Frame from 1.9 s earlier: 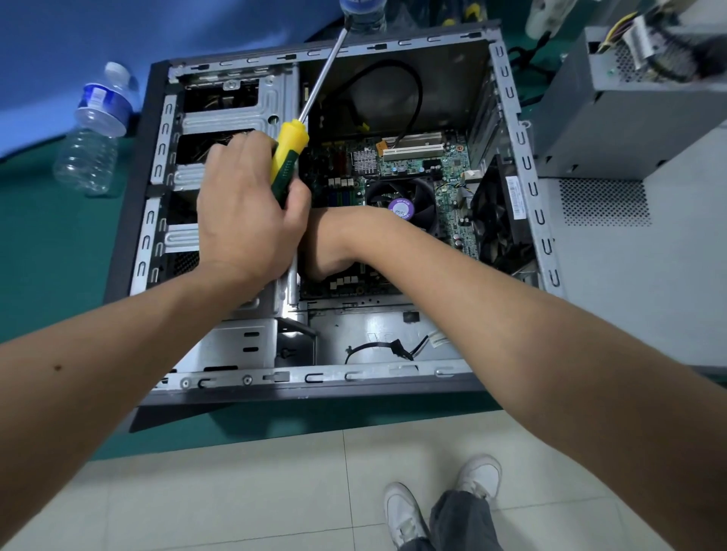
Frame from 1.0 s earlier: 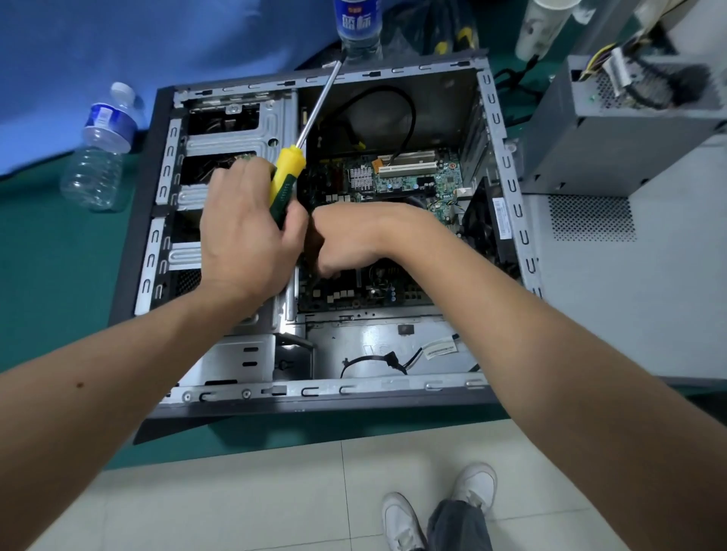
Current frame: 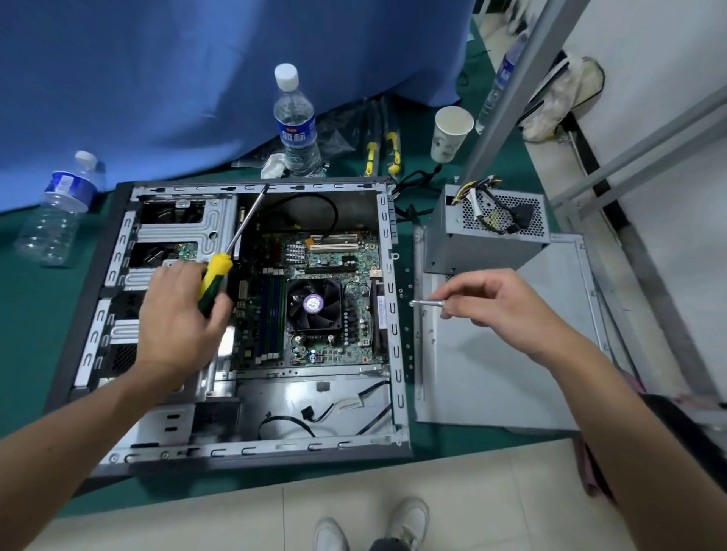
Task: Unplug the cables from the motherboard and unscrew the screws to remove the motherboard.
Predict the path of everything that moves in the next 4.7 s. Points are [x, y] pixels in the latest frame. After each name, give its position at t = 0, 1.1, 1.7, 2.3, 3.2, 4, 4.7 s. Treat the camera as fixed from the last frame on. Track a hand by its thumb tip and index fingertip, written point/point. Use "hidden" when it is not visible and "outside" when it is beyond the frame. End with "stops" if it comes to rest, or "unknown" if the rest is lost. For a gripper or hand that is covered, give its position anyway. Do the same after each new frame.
yellow and green screwdriver: [220, 264] [229, 261] [226, 260] [222, 255] [218, 244] [188, 225] [169, 222]
small silver screwdriver bit: [427, 303] [436, 361] [437, 354] [412, 322] hidden hidden hidden
left hand: [221, 290]/[205, 294] [218, 291]/[201, 298] [219, 290]/[202, 296] [220, 290]/[204, 294] [221, 290]/[204, 298] [221, 288]/[210, 292] [203, 276]/[184, 275]
right hand: [443, 307]/[433, 302] [444, 361]/[420, 349] [435, 355]/[418, 341] [413, 323]/[406, 315] [419, 261]/[412, 251] [381, 256]/[387, 208] [371, 253]/[385, 213]

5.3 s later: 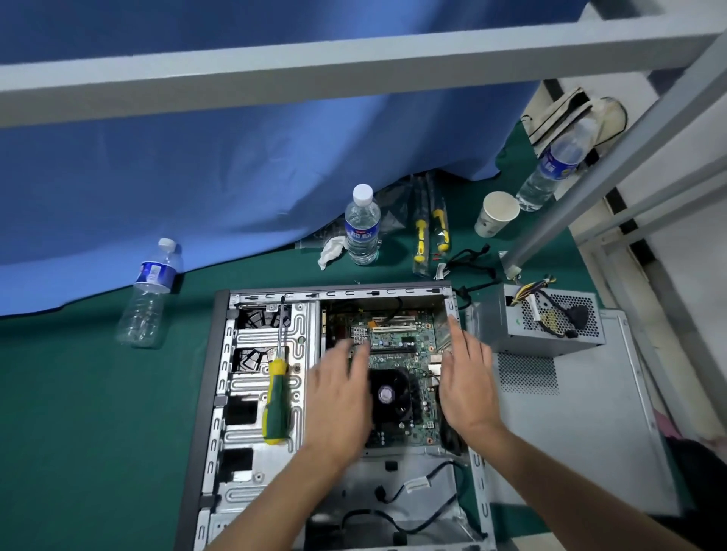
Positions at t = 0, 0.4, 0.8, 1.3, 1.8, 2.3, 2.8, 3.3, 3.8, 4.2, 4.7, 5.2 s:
green motherboard with CPU cooler: [384, 384] [384, 384] [384, 384] [382, 379] [383, 378] [382, 381] [382, 386] [382, 386] [382, 386] [382, 386] [379, 382] [365, 395]
black cable with orange connector: [395, 300] [395, 300] [395, 300] [395, 300] [395, 300] [395, 300] [407, 305] [414, 301] stops
left hand: [370, 380]/[368, 341] [412, 376]/[410, 368] [427, 366]/[431, 339] [394, 417]/[395, 359] [397, 422]/[395, 371] [390, 425]/[380, 367] [399, 328]/[414, 309] [406, 373]/[419, 362] [409, 353]/[418, 320] [400, 353]/[406, 326] [374, 434]/[378, 374] [357, 439]/[360, 377]

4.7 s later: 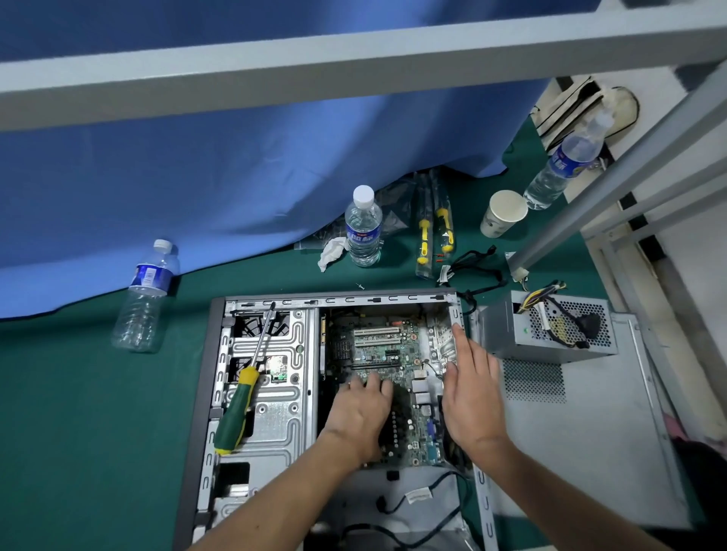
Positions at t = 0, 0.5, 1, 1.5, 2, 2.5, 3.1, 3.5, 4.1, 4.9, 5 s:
green motherboard with CPU cooler: [381, 393] [365, 405] [375, 409] [400, 418] [437, 441] [456, 438] [458, 435] [464, 454] [493, 494] [686, 524] [672, 511]
left hand: [375, 445]/[379, 382] [357, 449]/[361, 385] [362, 454]/[359, 393] [382, 466]/[382, 386] [407, 494]/[405, 397] [471, 494]/[481, 390] [379, 430]/[358, 417] [372, 432]/[371, 440] [432, 468]/[406, 454] outside/[544, 486] [515, 532]/[521, 462]
right hand: [452, 363]/[459, 326] [451, 363]/[459, 324] [447, 362]/[459, 322] [415, 419]/[409, 353] [447, 426]/[413, 352] [522, 445]/[513, 360] [527, 448]/[518, 371] [492, 536]/[471, 386] outside/[524, 433] outside/[677, 466] outside/[664, 460]

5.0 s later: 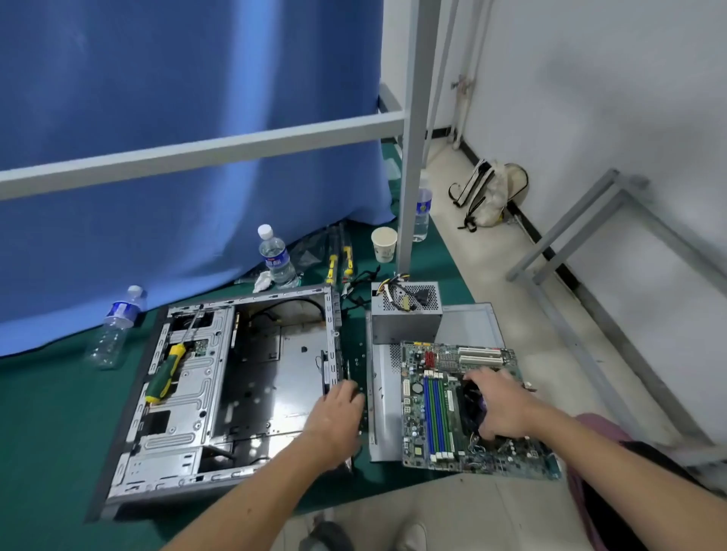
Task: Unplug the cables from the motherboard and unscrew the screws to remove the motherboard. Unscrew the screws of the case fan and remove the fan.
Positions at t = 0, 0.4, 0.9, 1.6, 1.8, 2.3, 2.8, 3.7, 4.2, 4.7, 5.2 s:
yellow and green screwdriver: [177, 351] [177, 351] [177, 351] [177, 351] [177, 351] [177, 351] [177, 351] [231, 335] [238, 341] [224, 333] [211, 329]
green motherboard with CPU cooler: [470, 407] [443, 401] [437, 398] [438, 396] [435, 397] [415, 409] stops
left hand: [357, 433]/[365, 386] [353, 437]/[348, 375] [346, 441]/[349, 378] [345, 444]/[349, 380] [345, 444]/[349, 380] [350, 440]/[352, 379] [208, 374]/[199, 347] [203, 359]/[210, 351] [188, 381]/[193, 344] stops
right hand: [484, 437]/[468, 376] [454, 429]/[438, 378] [450, 428]/[434, 376] [443, 431]/[432, 377] [441, 431]/[430, 378] [387, 400]/[387, 353] [328, 397]/[326, 356] [203, 337]/[200, 320] [203, 329]/[207, 327] [182, 313]/[193, 313] [165, 310]/[166, 307]

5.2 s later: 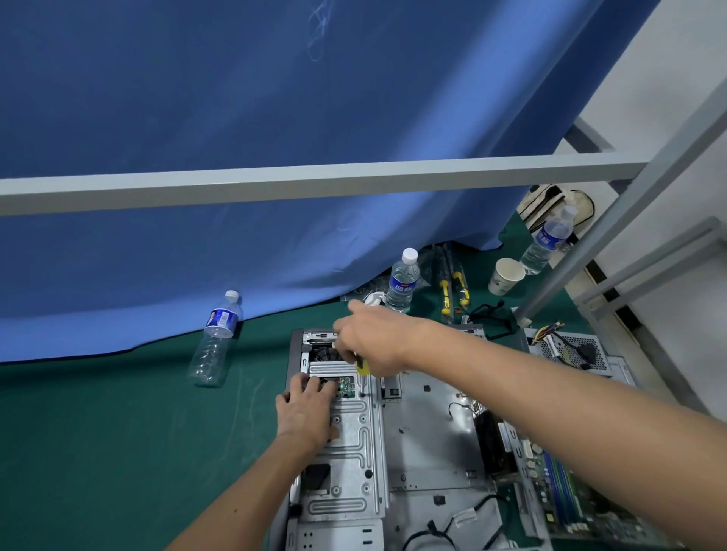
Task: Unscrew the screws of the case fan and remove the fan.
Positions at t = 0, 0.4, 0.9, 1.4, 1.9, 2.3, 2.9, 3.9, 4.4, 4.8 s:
yellow and green screwdriver: [362, 366] [362, 366] [368, 367] [364, 360] [365, 372] [372, 363] [370, 359] [373, 361] [431, 349] [441, 405]
tiny metal screw: [362, 396] [362, 395] [362, 394] [362, 395] [361, 394] [361, 395] [363, 393] [363, 385] [363, 382] [387, 398]
left hand: [335, 423]/[333, 381] [331, 420]/[333, 379] [331, 418]/[333, 379] [333, 420]/[333, 380] [334, 420]/[333, 379] [335, 421]/[333, 379] [338, 415]/[338, 382] [368, 389]/[361, 390] [364, 384]/[366, 380] [396, 394]/[398, 398]
right hand: [360, 357]/[353, 350] [360, 356]/[349, 345] [357, 339]/[361, 330] [371, 342]/[349, 335] [352, 349]/[366, 335] [358, 345]/[372, 331] [375, 344]/[358, 329] [382, 340]/[357, 322] [458, 322]/[461, 328] [436, 445]/[430, 430]

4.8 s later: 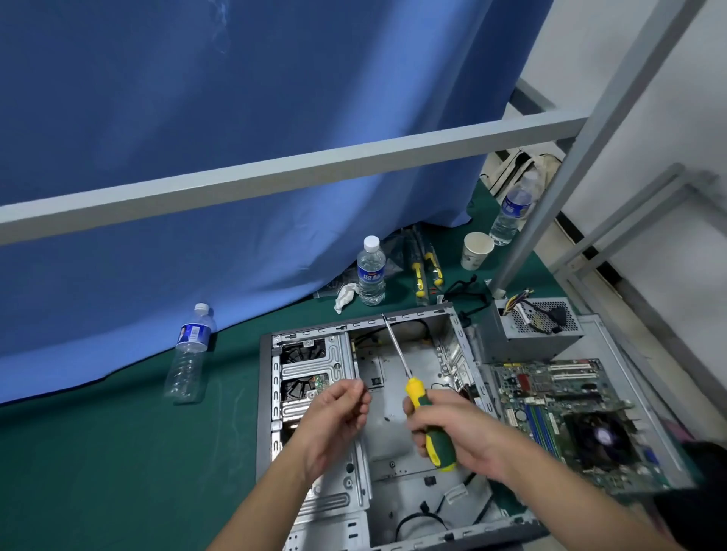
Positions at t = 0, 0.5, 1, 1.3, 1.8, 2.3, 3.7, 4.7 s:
yellow and green screwdriver: [416, 390] [438, 403] [537, 416] [506, 435] [516, 429] [465, 345] [294, 314] [294, 308]
tiny metal screw: [366, 390] [418, 418] hidden hidden hidden hidden hidden hidden
left hand: [364, 387]/[367, 390] [420, 420]/[422, 428] [380, 437]/[352, 387] [380, 439]/[359, 404] [386, 437]/[363, 411] [384, 436]/[365, 405] [318, 390]/[293, 353] [317, 390]/[293, 354]
right hand: [405, 432]/[399, 418] [423, 422]/[427, 420] [526, 428]/[534, 440] [502, 451]/[502, 456] [507, 443]/[506, 445] [467, 368]/[468, 347] [288, 289]/[281, 290] [272, 291]/[291, 285]

